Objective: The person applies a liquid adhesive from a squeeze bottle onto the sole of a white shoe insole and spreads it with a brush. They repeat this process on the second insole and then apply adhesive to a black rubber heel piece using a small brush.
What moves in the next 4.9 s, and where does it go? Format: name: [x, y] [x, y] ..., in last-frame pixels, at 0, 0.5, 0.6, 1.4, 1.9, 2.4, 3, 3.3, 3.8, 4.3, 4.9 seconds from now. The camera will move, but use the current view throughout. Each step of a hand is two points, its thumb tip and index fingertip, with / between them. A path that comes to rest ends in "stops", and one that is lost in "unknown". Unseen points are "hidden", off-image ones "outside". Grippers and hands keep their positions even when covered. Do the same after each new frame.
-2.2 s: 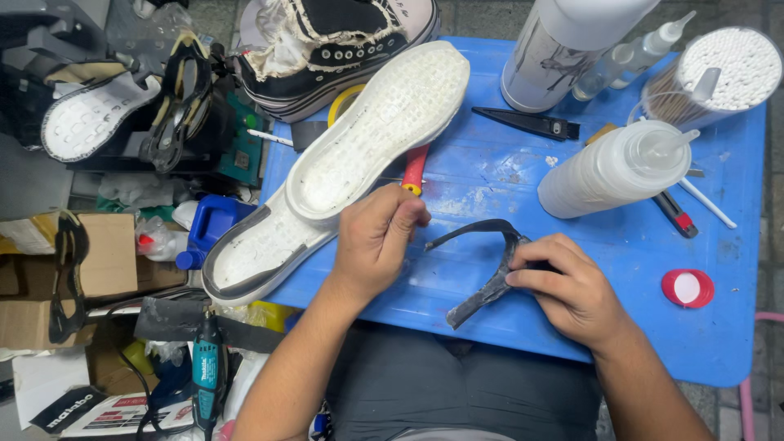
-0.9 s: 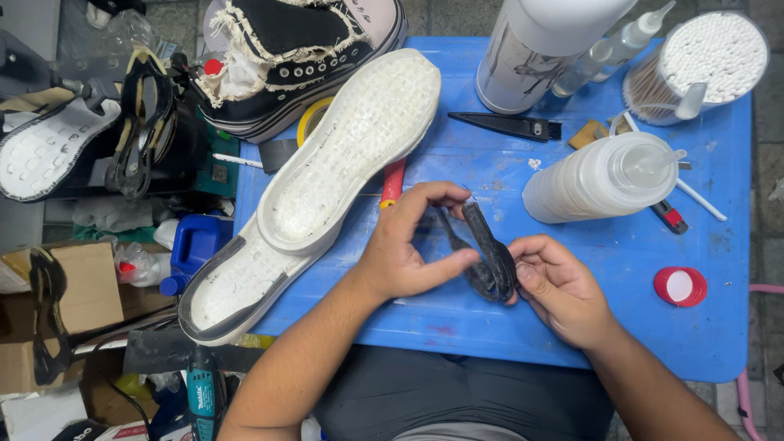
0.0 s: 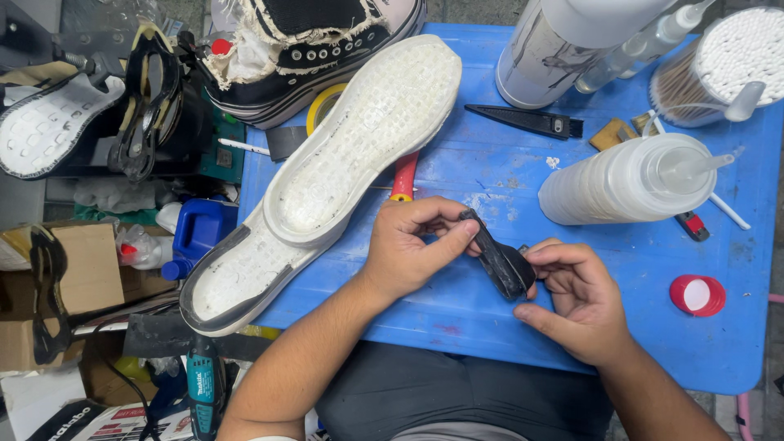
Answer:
curved black rubber heel piece: [502, 260] [500, 266] [497, 278] [461, 269] [455, 257] [462, 225] [468, 229] [469, 228] [463, 214] [473, 226] [468, 223]
red and black utility knife: [690, 224] [690, 224] [690, 224] [690, 224] [690, 224] [690, 224] [690, 224] [690, 224] [690, 224] [699, 244] [710, 268]
left hand: [472, 229]/[475, 224] [423, 200]/[431, 221] [423, 199]/[431, 222] [472, 221]/[475, 207] [466, 228]/[451, 233] [447, 211]/[448, 216] [454, 217]/[457, 220] [452, 219]/[457, 219] [450, 218]/[456, 216] [459, 224]/[468, 217] [456, 223]/[465, 217]
right hand: [523, 312]/[536, 259] [540, 303]/[541, 262] [538, 302]/[530, 269] [484, 254]/[492, 235] [494, 222]/[494, 215] [486, 257]/[481, 238] [476, 263]/[473, 255] [475, 265]/[472, 253] [565, 291]/[573, 267] [656, 211]/[681, 190] [697, 292]/[703, 271]

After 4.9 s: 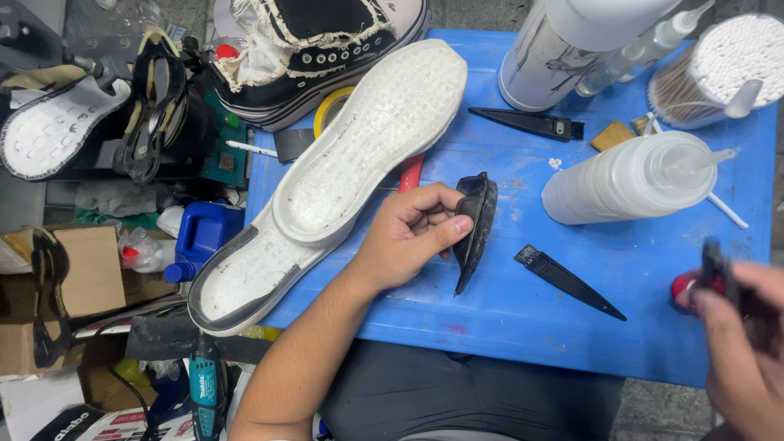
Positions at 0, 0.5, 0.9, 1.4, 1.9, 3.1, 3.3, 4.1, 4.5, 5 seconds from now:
curved black rubber heel piece: [475, 225] [464, 226] [459, 218] [467, 218] [469, 215] [484, 212] [484, 211] [479, 212] stops
red and black utility knife: [715, 272] [517, 256] [520, 251] [497, 245] [506, 242] [502, 237] [497, 241] [490, 246] stops
left hand: [464, 225]/[473, 219] [457, 215]/[463, 214] [453, 209]/[458, 206] [458, 216]/[465, 208] [460, 215]/[469, 205] [477, 215]/[478, 216] [476, 213]/[479, 210] [471, 209]/[477, 208] [472, 207]/[477, 208] [468, 201]/[475, 205]
right hand: [702, 295]/[708, 275] [534, 257]/[524, 259] [509, 259]/[511, 231] [506, 258]/[499, 229] [514, 255]/[507, 225] [503, 243]/[502, 222] [502, 245]/[499, 225] [495, 254]/[491, 233] stops

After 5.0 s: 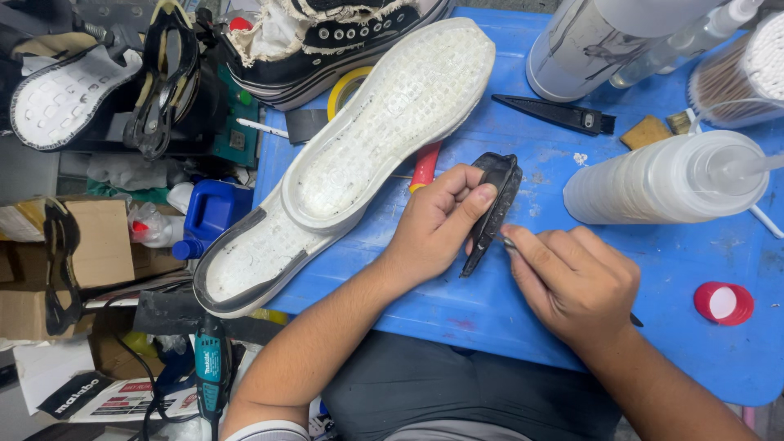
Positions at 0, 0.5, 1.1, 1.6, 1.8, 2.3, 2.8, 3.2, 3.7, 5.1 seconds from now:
curved black rubber heel piece: [496, 206] [494, 202] [485, 194] [482, 195] [480, 195] [489, 198] [495, 196] [508, 195] [506, 199] [506, 211]
red and black utility knife: [511, 244] [501, 250] [493, 256] [489, 264] [494, 269] [535, 251] [557, 237] [545, 203] [525, 210] [525, 211]
left hand: [488, 193]/[495, 197] [483, 187]/[494, 190] [473, 178]/[485, 183] [469, 176]/[483, 184] [465, 174]/[482, 182] [471, 190]/[479, 203] [462, 210]/[471, 199] [471, 217]/[475, 208] [475, 223]/[481, 212] [491, 228]/[500, 207]
right hand: [511, 251]/[507, 228] [505, 257]/[498, 235] [500, 263]/[491, 242] [496, 271]/[487, 250] [499, 271]/[490, 249] [527, 250]/[525, 227] [540, 228]/[537, 199] [539, 210]/[537, 187] [493, 240]/[531, 202] [522, 218]/[527, 203]

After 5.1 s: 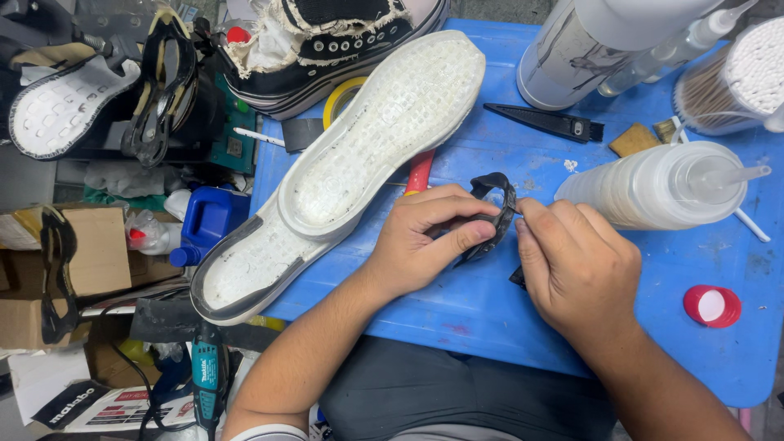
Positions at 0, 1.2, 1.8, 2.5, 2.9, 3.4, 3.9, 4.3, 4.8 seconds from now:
red and black utility knife: [518, 216] [534, 255] [544, 258] [535, 265] [537, 264] [530, 268] [530, 269] [518, 255] [537, 262]
left hand: [486, 232]/[494, 212] [481, 226]/[487, 208] [482, 226]/[490, 211] [481, 226]/[489, 211] [483, 226]/[491, 208] [482, 223]/[490, 206] [482, 222]/[491, 208] [472, 213]/[483, 199] [484, 222]/[490, 204]
right hand: [516, 222]/[520, 208] [505, 236]/[502, 219] [509, 236]/[504, 216] [504, 243]/[501, 225] [505, 241]/[503, 223] [498, 243]/[498, 228] [495, 248]/[494, 230] [493, 248]/[494, 224] [504, 239]/[502, 221]

